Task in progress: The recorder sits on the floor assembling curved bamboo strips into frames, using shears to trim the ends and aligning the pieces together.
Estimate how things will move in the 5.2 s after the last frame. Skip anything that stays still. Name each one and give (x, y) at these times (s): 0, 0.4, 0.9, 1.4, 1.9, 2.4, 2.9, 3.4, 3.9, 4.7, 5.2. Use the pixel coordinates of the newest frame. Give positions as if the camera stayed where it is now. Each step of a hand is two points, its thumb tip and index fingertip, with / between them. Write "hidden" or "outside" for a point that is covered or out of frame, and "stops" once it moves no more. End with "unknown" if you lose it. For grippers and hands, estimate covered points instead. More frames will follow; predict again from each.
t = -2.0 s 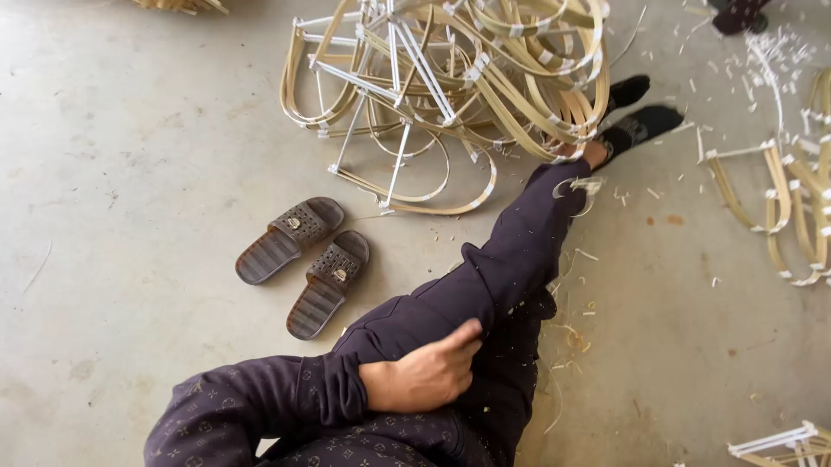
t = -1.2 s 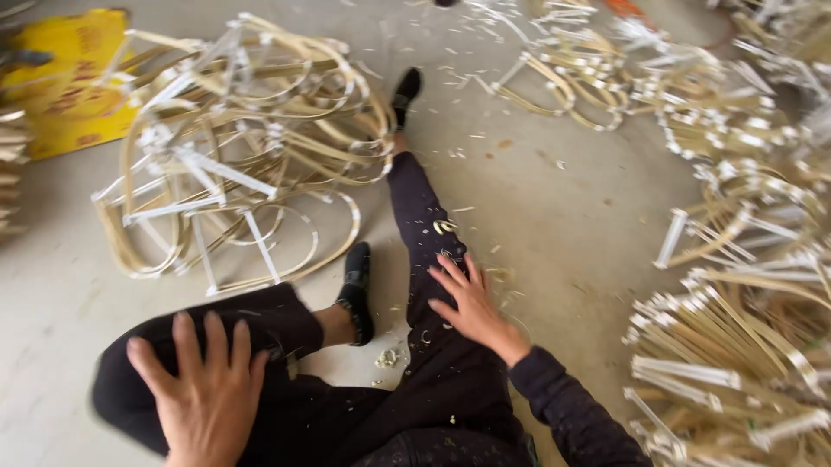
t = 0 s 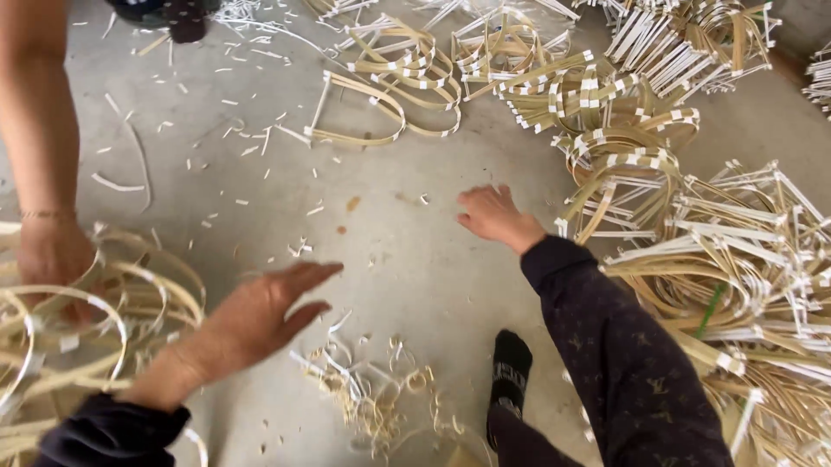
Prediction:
large bunch of curved bamboo frames: (604, 130) (604, 130) (709, 108) (680, 66) (610, 84) (465, 184) (417, 273) (468, 288) (412, 224) stops
small bunch of curved bamboo frames: (500, 49) (500, 49) (500, 49) (500, 49) (500, 49) (500, 49) (500, 49) (500, 49) (500, 49) (489, 135) (500, 148)
loose bunch of curved bamboo frames: (403, 65) (403, 65) (403, 65) (403, 65) (403, 65) (403, 65) (403, 65) (403, 65) (403, 65) (403, 65) (394, 90)
left hand: (323, 311)/(339, 268) (339, 275)/(354, 244) (399, 156)/(398, 137) (547, 81)/(538, 68) (548, 94)/(540, 37) (417, 143)/(403, 141) (279, 233)/(265, 228) (358, 147)/(353, 135) (304, 220)/(302, 232) (309, 272)/(271, 247) (313, 276)/(279, 246)
right hand: (464, 221)/(466, 203) (610, 215)/(644, 220) (657, 206)/(658, 206) (680, 162)/(677, 158) (542, 157)/(538, 156) (412, 183)/(406, 187) (502, 211)/(487, 224) (595, 256)/(594, 252) (499, 111)/(508, 103) (509, 180)/(518, 180) (413, 144)/(410, 118)

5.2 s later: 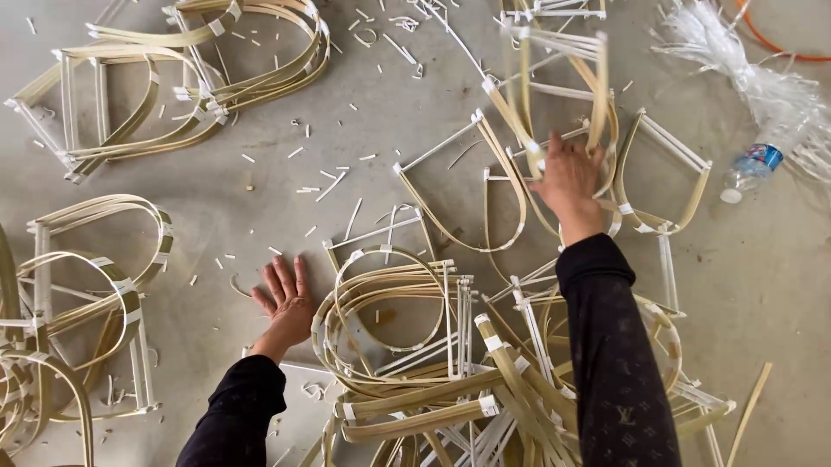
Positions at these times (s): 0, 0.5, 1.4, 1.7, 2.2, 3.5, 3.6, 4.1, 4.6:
loose bunch of curved bamboo frames: (556, 97) (744, 151) (552, 408) outside outside hidden hidden hidden hidden
left hand: (321, 308)/(296, 260) (333, 302)/(303, 251) (332, 254)/(328, 229) (233, 462)/(220, 443) outside outside outside outside outside
right hand: (531, 189)/(557, 140) (642, 205)/(672, 186) outside/(564, 426) outside outside outside outside outside outside

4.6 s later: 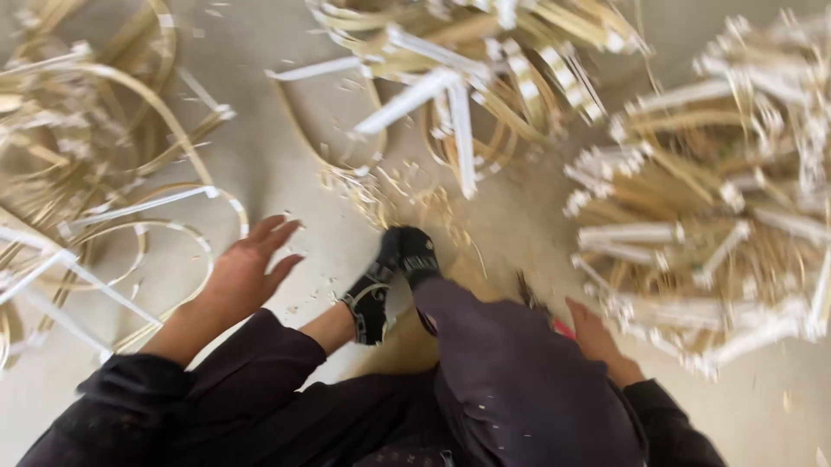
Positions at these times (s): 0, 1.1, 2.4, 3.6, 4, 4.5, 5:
red-handled pruning shears: (539, 309) (396, 217) (370, 193) (386, 181) (388, 216) (414, 185) (397, 202)
U-shaped bamboo frame with white crossbar: hidden (373, 7) (327, 327) (335, 332) (337, 334) (334, 341) (341, 342)
left hand: (300, 257)/(297, 222) outside (256, 259)/(263, 244) (306, 246)/(318, 230) (320, 248)/(334, 235) stops
right hand: (558, 332)/(566, 314) (379, 232)/(387, 231) (377, 215)/(356, 175) (385, 214)/(369, 197) (386, 235)/(372, 219) (401, 232)/(381, 217) (393, 229)/(376, 210)

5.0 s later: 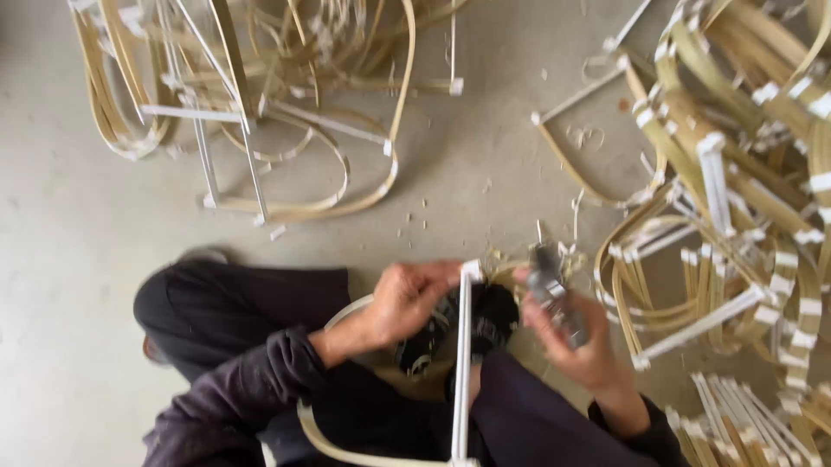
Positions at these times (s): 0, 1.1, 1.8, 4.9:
red-handled pruning shears: (553, 296) (494, 298) (482, 284) (432, 356)
U-shaped bamboo frame with white crossbar: (415, 370) (394, 376) (397, 360) hidden
U-shaped bamboo frame with white crossbar: (600, 136) (600, 136) (600, 136) (552, 191)
left hand: (459, 280)/(473, 271) (453, 292)/(475, 274) (447, 285)/(466, 272) (624, 418)/(612, 336)
right hand: (523, 306)/(520, 275) (482, 313)/(492, 264) (471, 296)/(480, 279) (587, 226)/(578, 222)

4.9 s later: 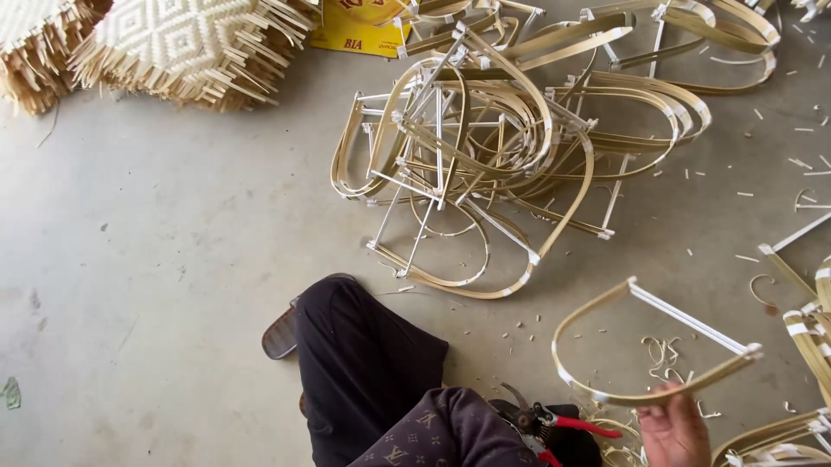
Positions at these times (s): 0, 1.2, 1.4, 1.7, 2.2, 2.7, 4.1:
red-handled pruning shears: (539, 419) (543, 415) (569, 404) (745, 434) (593, 400) (584, 395) (581, 381)
U-shaped bamboo frame with white crossbar: (643, 344) (498, 381) (502, 415) (508, 419) (518, 426) (506, 424) (561, 415)
left hand: outside/(711, 455) (541, 327)/(562, 315) (538, 353)/(558, 349) (537, 370)/(556, 364) (543, 376)/(555, 372) (535, 373)/(555, 360) (501, 455)/(530, 400)
right hand: (670, 394)/(661, 386) (534, 458)/(543, 391) (562, 436)/(578, 389) (670, 415)/(699, 395) (612, 419)/(631, 380) (575, 427)/(591, 369) (546, 386)/(550, 366)

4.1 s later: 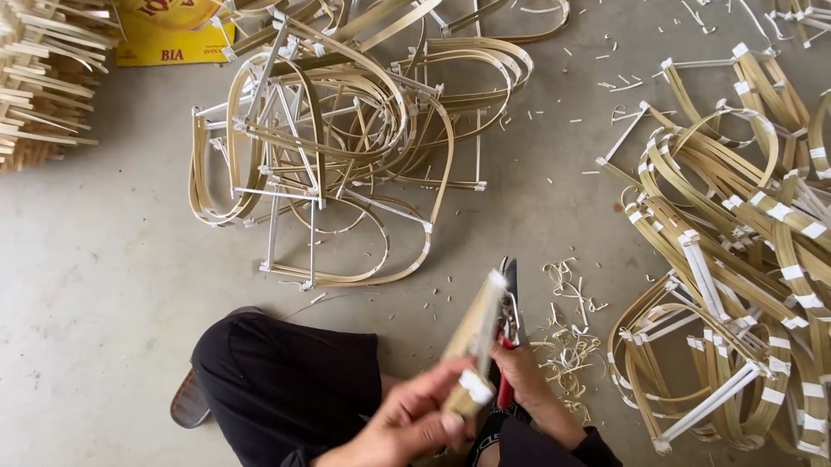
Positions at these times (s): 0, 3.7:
red-handled pruning shears: (508, 324) (488, 340)

